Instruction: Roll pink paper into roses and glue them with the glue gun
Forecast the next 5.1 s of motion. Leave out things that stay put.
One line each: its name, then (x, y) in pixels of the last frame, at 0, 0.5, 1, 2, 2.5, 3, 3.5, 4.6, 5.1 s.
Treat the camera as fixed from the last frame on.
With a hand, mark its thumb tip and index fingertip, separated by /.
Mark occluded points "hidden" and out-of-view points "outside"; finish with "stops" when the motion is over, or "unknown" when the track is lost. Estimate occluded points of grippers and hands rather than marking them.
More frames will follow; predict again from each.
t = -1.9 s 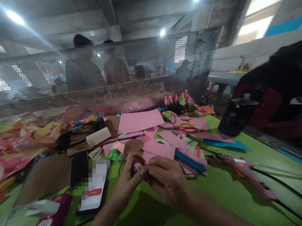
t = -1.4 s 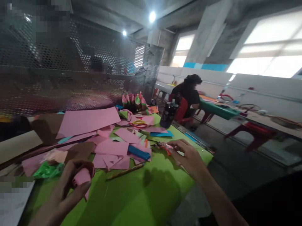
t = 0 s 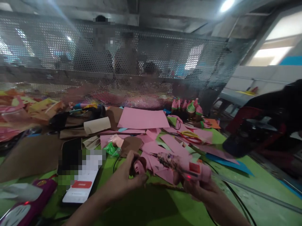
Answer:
rolled pink paper rose: (140, 166) (140, 167) (140, 168) (140, 167) (140, 167) (140, 168) (141, 171) (138, 167) (135, 171)
pink hot glue gun: (188, 169) (176, 175) (172, 173) (171, 173) (171, 174) (171, 174) (172, 176) (172, 174) (220, 191)
left hand: (149, 172)/(142, 167) (148, 173)/(141, 169) (148, 175)/(143, 169) (147, 174)/(142, 168) (146, 175)/(142, 168) (146, 178)/(142, 170) (146, 181)/(144, 173) (146, 174)/(141, 169) (140, 170)/(136, 161)
right hand: (181, 178)/(170, 175) (172, 188)/(164, 176) (169, 189)/(163, 170) (168, 185)/(164, 168) (169, 189)/(166, 171) (169, 187)/(166, 171) (169, 190)/(166, 172) (169, 185)/(165, 171) unknown

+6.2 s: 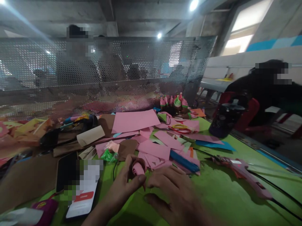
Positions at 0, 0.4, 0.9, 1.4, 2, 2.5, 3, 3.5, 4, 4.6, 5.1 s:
rolled pink paper rose: (138, 169) (141, 170) (144, 173) (145, 171) (145, 171) (140, 166) (142, 165) (141, 166) (143, 166) (141, 169) (142, 170)
left hand: (147, 173)/(143, 167) (148, 176)/(144, 167) (151, 180)/(145, 171) (150, 179)/(144, 172) (150, 179)/(145, 172) (139, 164)/(143, 167) (143, 164)/(144, 163) (141, 166)/(143, 165) (143, 168)/(144, 166) (143, 171)/(140, 164) (143, 175)/(139, 164)
right hand: (146, 193)/(149, 190) (152, 186)/(148, 186) (157, 172)/(153, 174) (156, 162)/(152, 167) (158, 161)/(154, 164) (157, 161)/(154, 160) (150, 169)/(144, 173) (147, 172)/(143, 175) (152, 171)/(146, 174) (152, 168)/(153, 165) (152, 170)/(152, 172)

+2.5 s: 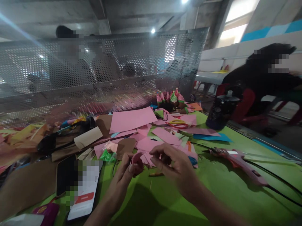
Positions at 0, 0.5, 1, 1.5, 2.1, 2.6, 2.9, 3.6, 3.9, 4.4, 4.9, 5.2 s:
rolled pink paper rose: (137, 163) (139, 163) (139, 163) (140, 164) (139, 166) (140, 168) (141, 170) (136, 166) (138, 168) (141, 174) (143, 174) (144, 175)
left hand: (136, 161)/(141, 164) (140, 161)/(142, 160) (138, 164)/(141, 162) (140, 165)/(142, 164) (141, 168)/(138, 161) (141, 172)/(137, 162) (143, 174)/(139, 163) (137, 169)/(135, 161) (140, 171)/(136, 161) (142, 177)/(138, 163) (144, 179)/(140, 163) (145, 181)/(141, 163)
right hand: (153, 158)/(150, 156) (148, 166)/(141, 170) (145, 169)/(140, 172) (150, 167)/(143, 171) (149, 165)/(150, 162) (150, 166)/(149, 168) (153, 167)/(150, 168) (149, 162)/(147, 163) (146, 165)/(146, 169) (148, 169)/(146, 170) (153, 169)/(148, 169) (156, 167)/(149, 169)

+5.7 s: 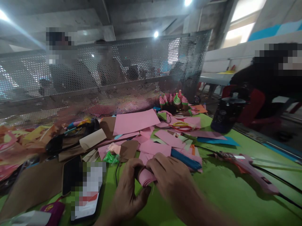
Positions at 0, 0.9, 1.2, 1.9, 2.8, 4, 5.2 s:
rolled pink paper rose: (146, 178) (137, 166) (138, 168) (144, 177) (149, 176) (136, 159) (140, 163)
left hand: (148, 183)/(144, 167) (137, 170)/(138, 163) (141, 170)/(141, 164) (146, 183)/(145, 167) (148, 182)/(144, 165) (136, 160)/(138, 156) (140, 165)/(140, 162)
right hand: (155, 166)/(149, 170) (152, 164)/(147, 167) (148, 169)/(142, 172) (153, 170)/(146, 176) (158, 174)/(152, 173) (142, 153)/(144, 156) (149, 158)/(145, 158)

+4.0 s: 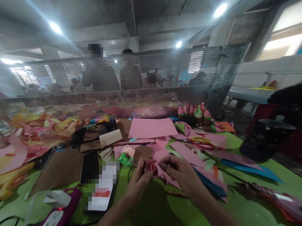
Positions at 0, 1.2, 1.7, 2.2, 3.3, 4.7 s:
rolled pink paper rose: (152, 168) (156, 173) (153, 168) (155, 170) (154, 171) (151, 172)
pink hot glue gun: (285, 203) (285, 203) (285, 203) (285, 203) (285, 203) (295, 211)
left hand: (152, 169)/(154, 165) (157, 176)/(156, 173) unknown
right hand: (159, 163)/(160, 166) (166, 170)/(162, 169) (162, 177)/(156, 176) (162, 179)/(158, 180) (165, 176)/(164, 176) (297, 224)/outside

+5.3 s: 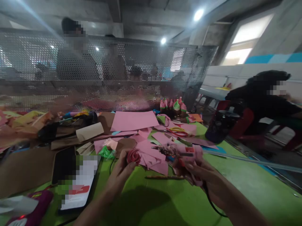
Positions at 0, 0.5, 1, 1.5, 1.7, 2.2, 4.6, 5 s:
pink hot glue gun: (185, 155) (167, 159) (167, 161) (166, 161) (166, 160) (165, 160) (234, 176) (233, 176)
right hand: (183, 164)/(178, 166) (167, 169)/(168, 172) (165, 171)/(168, 178) (164, 171)/(160, 171) (164, 171)/(162, 173) (162, 171)/(155, 167) (230, 169)/(237, 190) (208, 167)/(209, 170)

